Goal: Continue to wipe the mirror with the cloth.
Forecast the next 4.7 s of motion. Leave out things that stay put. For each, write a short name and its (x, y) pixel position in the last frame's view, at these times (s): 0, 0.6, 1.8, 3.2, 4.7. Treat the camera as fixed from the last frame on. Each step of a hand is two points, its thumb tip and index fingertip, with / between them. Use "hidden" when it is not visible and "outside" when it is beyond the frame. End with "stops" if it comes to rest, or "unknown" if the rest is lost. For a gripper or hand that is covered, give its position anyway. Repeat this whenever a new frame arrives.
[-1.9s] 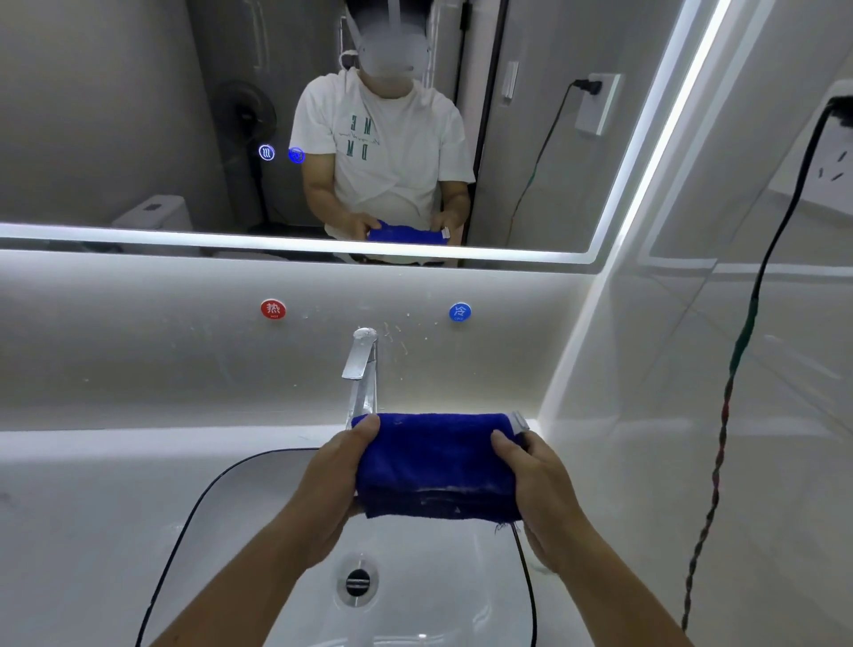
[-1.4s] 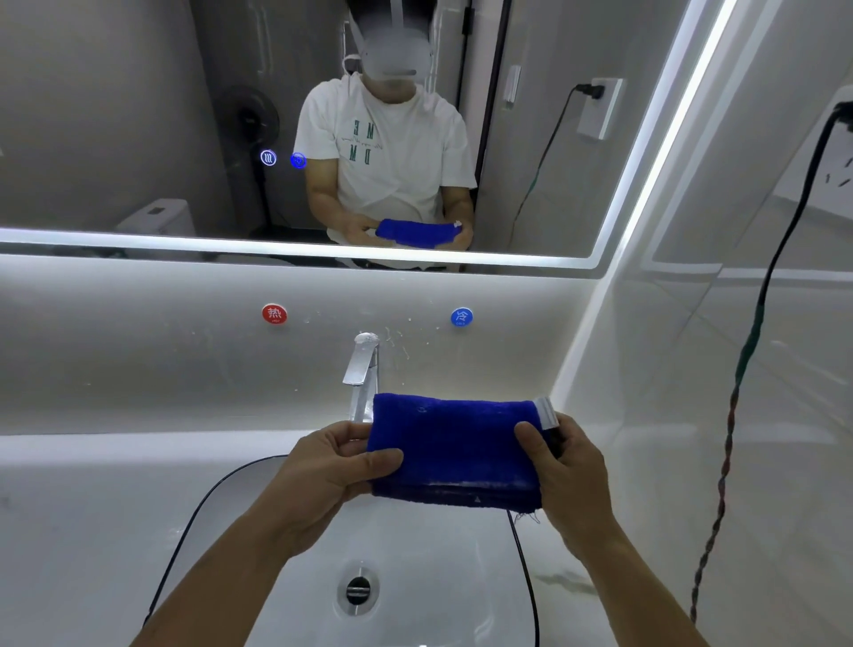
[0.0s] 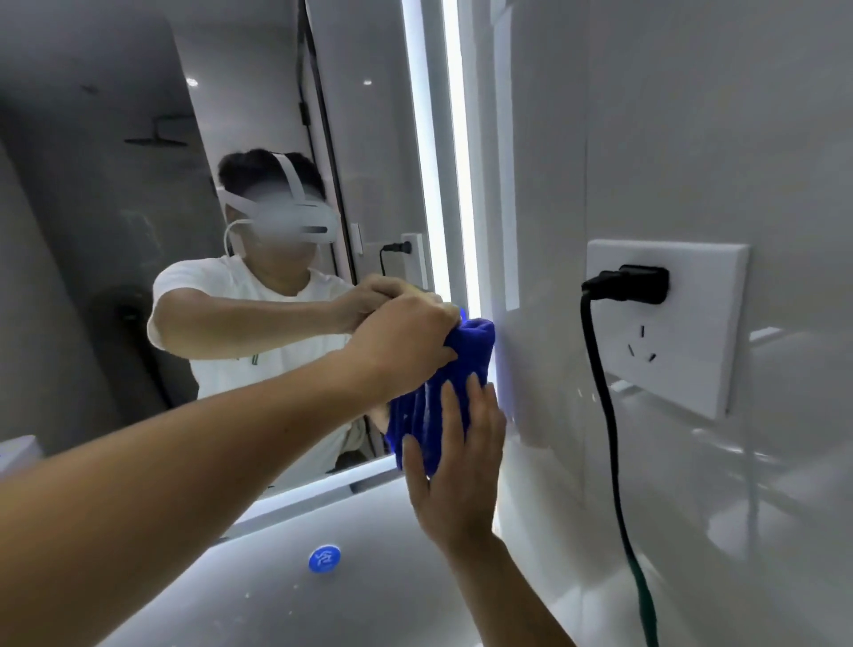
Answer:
folded blue cloth: (446, 391) (458, 416) (363, 428) (440, 281) (408, 198)
left hand: (450, 338)/(452, 331) (393, 311)/(396, 284) (273, 286)/(261, 199) (195, 222)/(172, 115) (150, 77)/outside
right hand: (415, 424)/(450, 380) (426, 447)/(444, 404) (348, 470)/(329, 428) (411, 289)/(433, 239) (380, 209)/(401, 144)

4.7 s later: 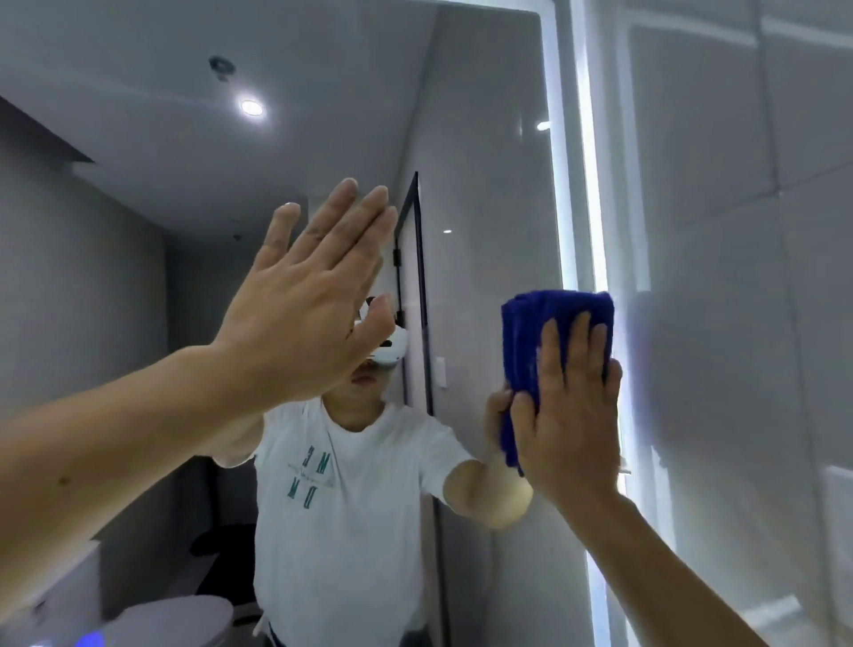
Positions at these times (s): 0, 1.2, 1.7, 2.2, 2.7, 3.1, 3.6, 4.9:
folded blue cloth: (560, 374) (515, 191) (559, 123) (507, 26) (525, 28) (347, 92) (401, 191) (414, 184)
left hand: (387, 291)/(380, 206) (321, 166)/(321, 74) (389, 124)/(385, 35) (352, 105)/(343, 3) (298, 51)/outside (258, 36)/outside (268, 92)/outside (281, 127)/(266, 19)
right hand: (531, 382)/(554, 325) (475, 193)/(511, 125) (528, 130)/(557, 57) (477, 29)/outside (505, 26)/outside (327, 112)/(280, 30) (383, 252)/(350, 170) (372, 202)/(378, 110)

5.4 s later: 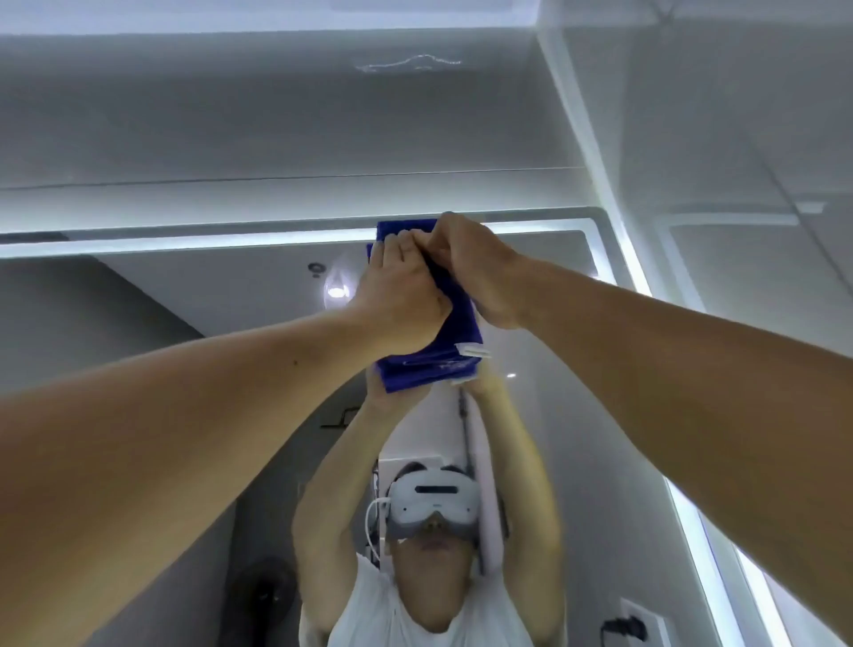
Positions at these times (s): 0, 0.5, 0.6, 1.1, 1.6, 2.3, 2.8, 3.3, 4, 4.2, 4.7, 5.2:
folded blue cloth: (426, 293) (410, 261) (394, 242) (350, 243) (374, 285) (384, 356) (411, 536) outside outside outside outside outside
left hand: (435, 282)/(413, 239) (445, 252)/(428, 193) (431, 235)/(412, 177) (393, 244)/(378, 180) (408, 313)/(412, 228) (408, 406)/(422, 314) (414, 634)/(455, 516) outside/(502, 631) outside outside outside outside
right hand: (428, 252)/(415, 270) (486, 242)/(482, 223) (480, 251)/(484, 211) (472, 277)/(469, 236) (480, 286)/(481, 248) (511, 358)/(521, 315) (540, 499)/(540, 433) (579, 623)/(575, 537) outside outside outside outside

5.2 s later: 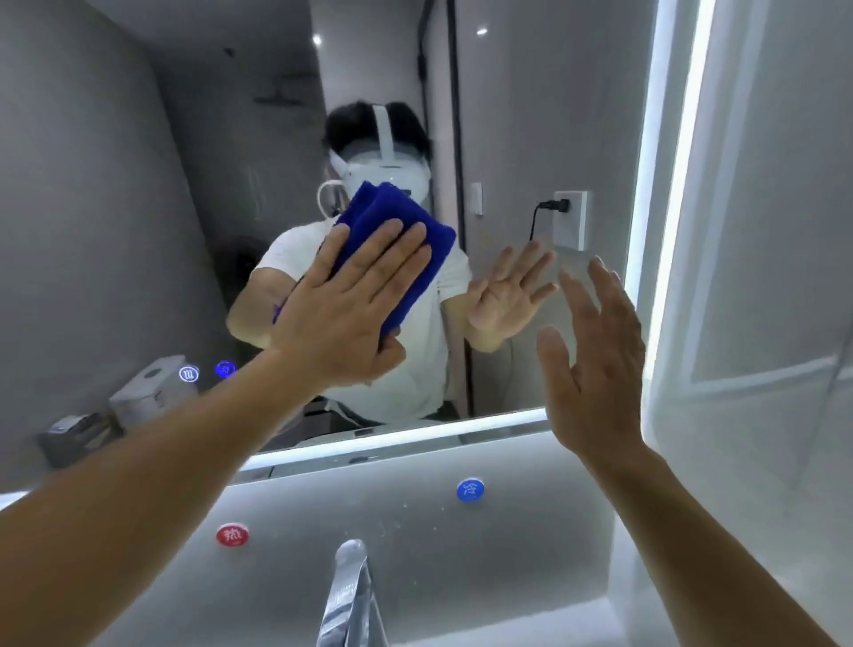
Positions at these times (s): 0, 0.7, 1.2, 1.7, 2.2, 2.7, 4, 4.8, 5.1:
folded blue cloth: (371, 267) (313, 274) (338, 254) (365, 326) (334, 123) (306, 44) outside outside outside
left hand: (394, 316)/(416, 236) (357, 314)/(336, 229) (346, 305)/(389, 226) (380, 377)/(420, 310) (385, 198)/(366, 72) (369, 125)/outside outside outside outside
right hand: (554, 314)/(565, 266) (486, 318)/(501, 271) (488, 318)/(501, 267) (488, 319)/(505, 270) (499, 281)/(518, 230) (475, 193)/(492, 131) outside outside outside

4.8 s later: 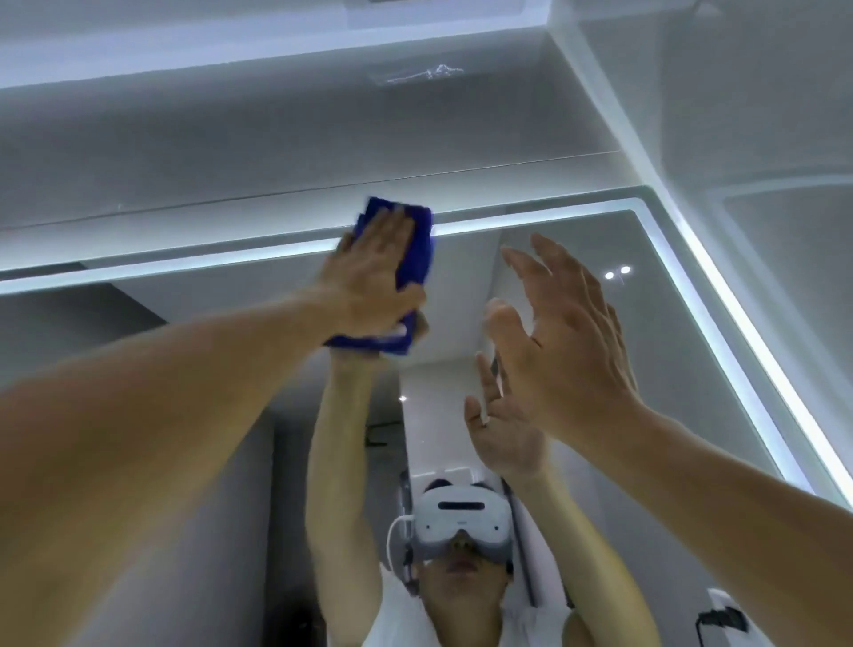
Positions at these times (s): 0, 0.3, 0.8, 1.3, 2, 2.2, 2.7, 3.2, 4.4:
folded blue cloth: (382, 273) (363, 294) (318, 275) (300, 283) (263, 278) (289, 383) (270, 308) (258, 365) outside
left hand: (418, 290)/(402, 216) (399, 308)/(376, 232) (361, 283)/(326, 218) (337, 303)/(315, 227) (304, 282)/(273, 218) (318, 422)/(312, 319) (315, 320)/(289, 250) (302, 403)/(285, 310) outside/(296, 638)
right hand: (495, 301)/(501, 241) (499, 289)/(502, 225) (477, 314)/(480, 249) (427, 348)/(435, 282) (409, 348)/(420, 281) (388, 363)/(406, 298) (357, 400)/(382, 319) (393, 428)/(409, 353) outside/(491, 580)

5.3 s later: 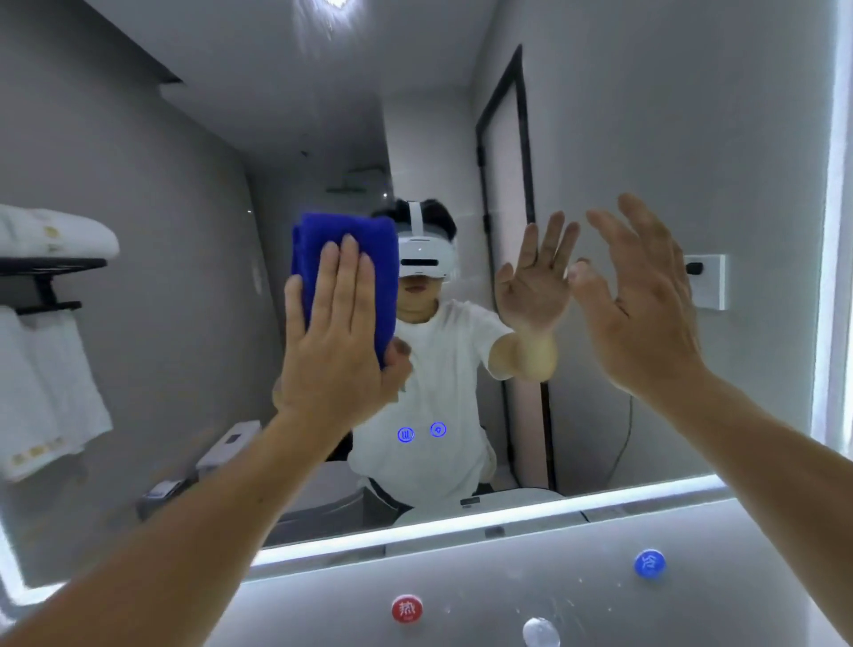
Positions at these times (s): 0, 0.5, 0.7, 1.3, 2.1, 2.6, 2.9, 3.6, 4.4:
folded blue cloth: (346, 296) (314, 184) (315, 186) (329, 266) (332, 509) (475, 483) (554, 497) (591, 500) (465, 489)
left hand: (387, 341)/(362, 261) (371, 230)/(319, 134) (369, 239)/(320, 144) (373, 308)/(335, 220) (348, 566)/(355, 491) (482, 538)/(526, 474) (550, 559)/(607, 505) (589, 557)/(657, 512) (461, 546)/(523, 494)
right hand: (583, 263)/(591, 209) (572, 279)/(577, 225) (587, 277)/(594, 226) (498, 312)/(508, 254) (523, 394)/(528, 334) (619, 449)/(631, 400) (695, 469)/(706, 423) (684, 442)/(690, 390) (558, 409)/(572, 353)

